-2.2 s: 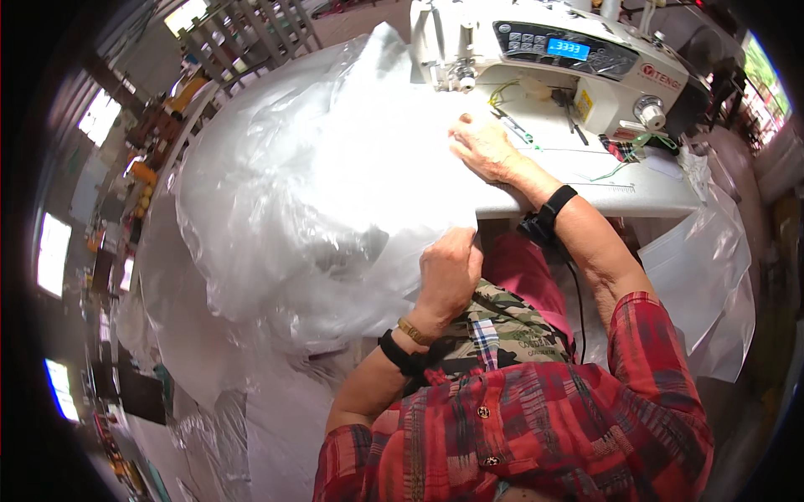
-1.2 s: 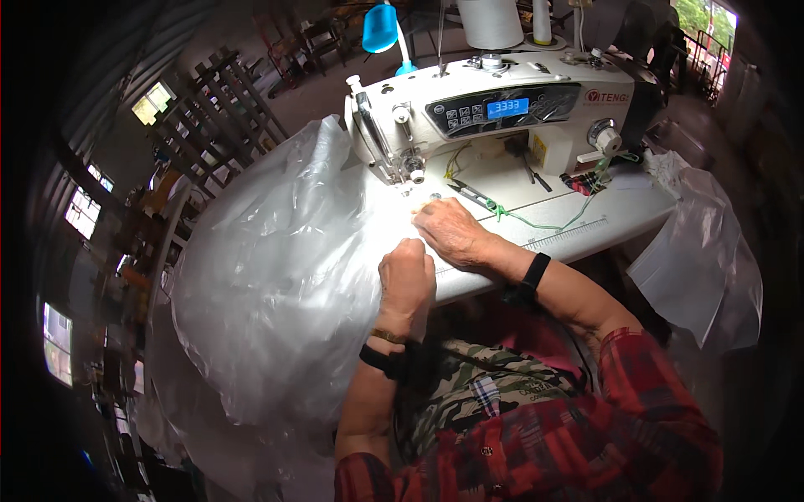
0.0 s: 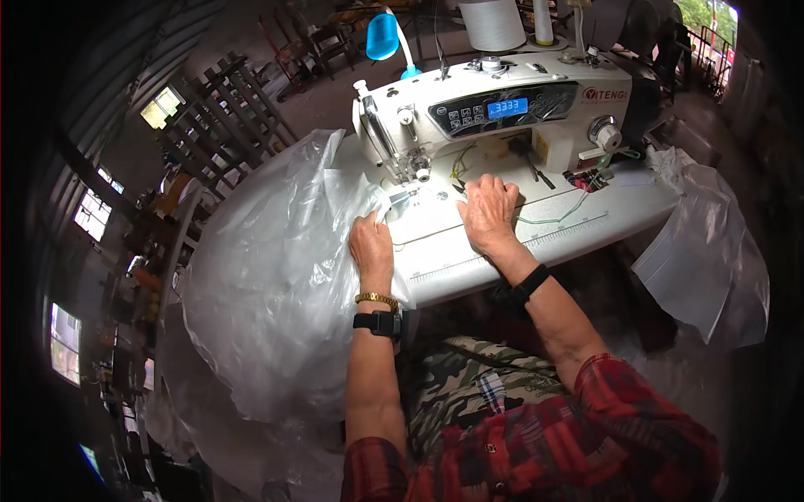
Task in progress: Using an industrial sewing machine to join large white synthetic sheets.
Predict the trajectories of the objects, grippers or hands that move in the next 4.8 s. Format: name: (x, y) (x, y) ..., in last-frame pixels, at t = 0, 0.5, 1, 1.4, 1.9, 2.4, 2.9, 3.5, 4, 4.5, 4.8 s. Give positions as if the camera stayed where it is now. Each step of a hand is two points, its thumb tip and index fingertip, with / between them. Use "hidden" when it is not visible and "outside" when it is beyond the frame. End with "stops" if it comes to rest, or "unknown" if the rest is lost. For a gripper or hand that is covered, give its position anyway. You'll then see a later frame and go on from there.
translucent plastic-lined sack: (279, 270) (274, 281) (279, 285) (277, 286) (295, 297) (299, 297) (298, 301) (288, 304) (237, 394) hidden hidden
metal thread snips: (462, 187) (432, 217) (402, 206) (452, 190) (479, 192) stops
large white woven sheet: outside outside outside outside outside outside outside outside (328, 497) (258, 501) (255, 469)
left hand: (377, 225)/(373, 213) (378, 233)/(375, 219) (380, 232)/(378, 218) (385, 228)/(384, 218) (403, 226)/(391, 223) (271, 468)/(254, 469) (268, 494)/outside (254, 482)/(249, 474) (277, 468)/(262, 455) (222, 392)/(217, 395) (124, 335)/(120, 320)
right hand: (461, 205)/(471, 193) (444, 217)/(450, 217) (408, 216)/(418, 207) (458, 197)/(464, 193) (422, 216)/(417, 205) (394, 246)/(388, 229) (396, 260)/(390, 243) (321, 254)/(345, 210) (262, 373)/(267, 342) (259, 365)/(254, 374) (292, 343)/(293, 365)

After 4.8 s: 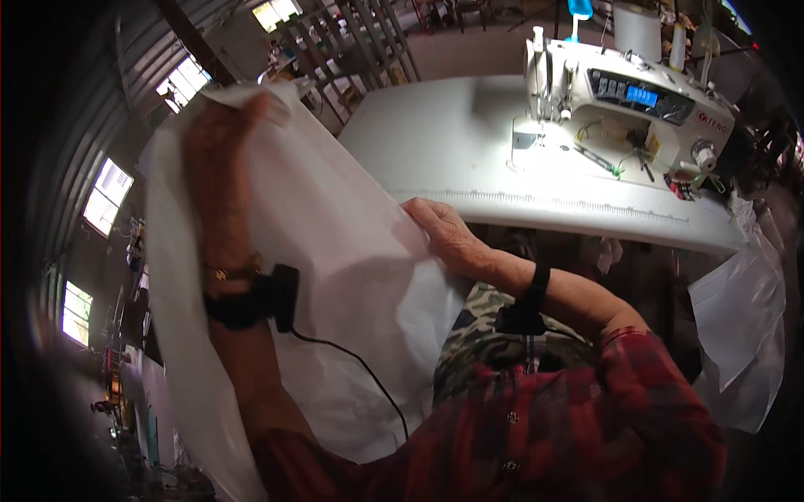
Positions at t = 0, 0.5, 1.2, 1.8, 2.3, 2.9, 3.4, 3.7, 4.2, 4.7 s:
large white woven sheet: (339, 276) (351, 297) (345, 297) (408, 286) (455, 248) (603, 273) (624, 263) (624, 267) (626, 277) (554, 251)
glossy white synthetic sheet: (735, 320) (735, 320) (735, 320) (735, 320) (735, 320) (735, 320) (735, 320) (753, 309) (733, 301) (684, 304)
left hand: (263, 105)/(258, 99) (200, 120)/(200, 114) (194, 238)/(192, 242) (376, 227)/(371, 194) (352, 175)/(337, 182) (509, 217)/(506, 215) (526, 226)/(527, 219) (530, 231)/(529, 225) (553, 270)/(551, 263) (564, 288)/(570, 246)
right hand: (410, 199)/(393, 225) (390, 222)/(410, 234) (431, 244)/(436, 235) (406, 221)/(421, 225) (492, 236)/(484, 221) (516, 285)/(510, 288) (695, 335)/(714, 311) (723, 368)/(734, 354) (706, 353)/(702, 325) (615, 361)/(605, 326)

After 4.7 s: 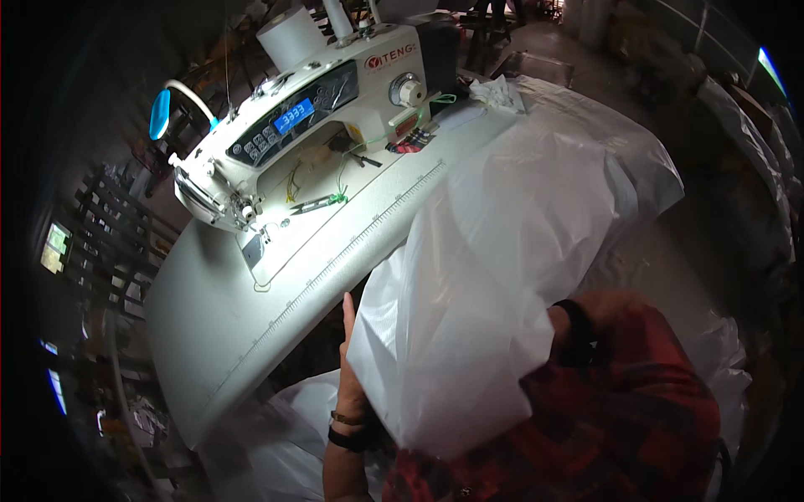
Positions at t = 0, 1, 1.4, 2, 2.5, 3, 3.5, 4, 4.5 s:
large white woven sheet: (289, 433) outside stops
glossy white synthetic sheet: (484, 289) (163, 347) (135, 365) (189, 434) (195, 465) (191, 455) (201, 465) (251, 426) (305, 379)
right hand: (493, 344)/(454, 327) (331, 390)/(287, 377) (361, 441)/(345, 430) (234, 316)/(232, 263) (249, 390)/(186, 343) (275, 392)/(235, 401) (231, 415)/(204, 409) (388, 443)/(351, 439) (392, 311)/(417, 290)

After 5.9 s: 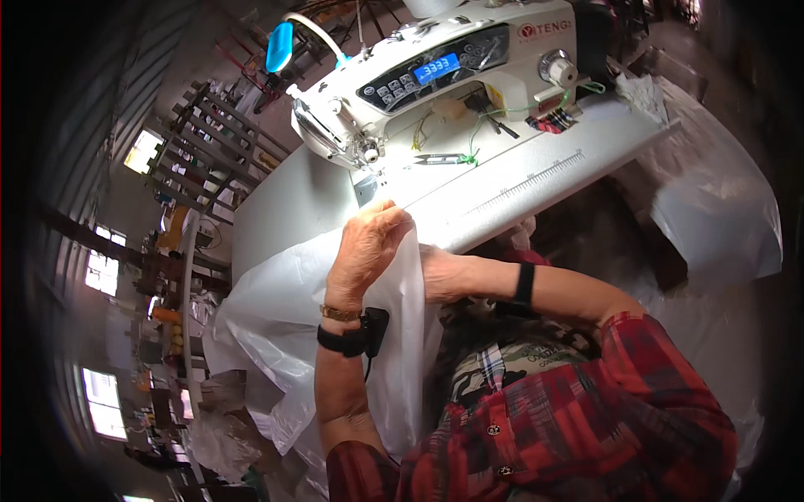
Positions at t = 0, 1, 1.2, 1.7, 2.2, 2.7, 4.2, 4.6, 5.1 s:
glossy white synthetic sheet: (308, 326) (315, 330) (313, 332) (317, 353) (317, 355) (314, 360) (371, 388) (367, 338) (361, 320)
left hand: (403, 230)/(401, 225) (401, 251)/(401, 246) (399, 256)/(396, 248) (424, 282)/(414, 277) (415, 280)/(402, 285) (401, 292)/(385, 291) (392, 293)/(364, 259) (330, 262)/(307, 268) (256, 228)/(249, 229)
right hand: (398, 290)/(387, 284) (431, 234)/(428, 213) (433, 232)/(431, 225) (404, 269)/(397, 274) (432, 283)/(418, 275) (430, 274)/(421, 279) (420, 274)/(403, 267) (372, 299)/(372, 268) (426, 280)/(425, 274)

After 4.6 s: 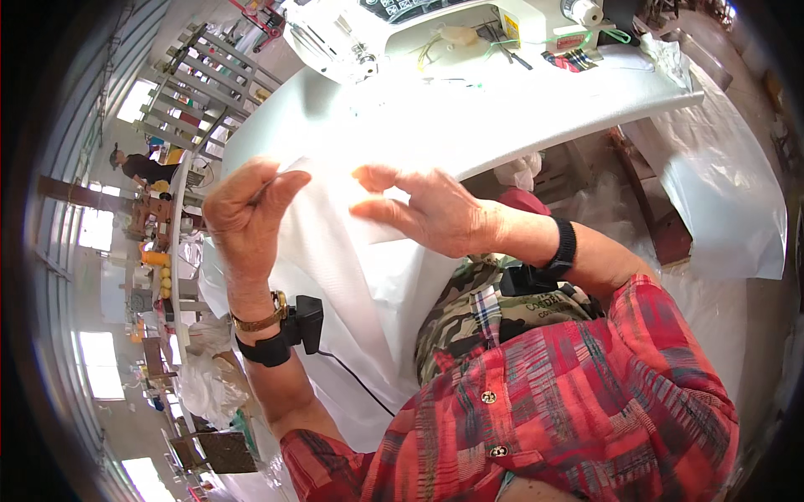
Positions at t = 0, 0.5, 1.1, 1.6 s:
glossy white synthetic sheet: (345, 264) (343, 246) (346, 207) (332, 220)
left hand: (308, 173)/(283, 183) (232, 140)/(224, 143) (260, 115)/(259, 119) (258, 121)/(258, 124)
right hand: (353, 218)/(358, 186) (419, 208)/(417, 202) (354, 250)/(323, 243) (349, 252)/(346, 256)

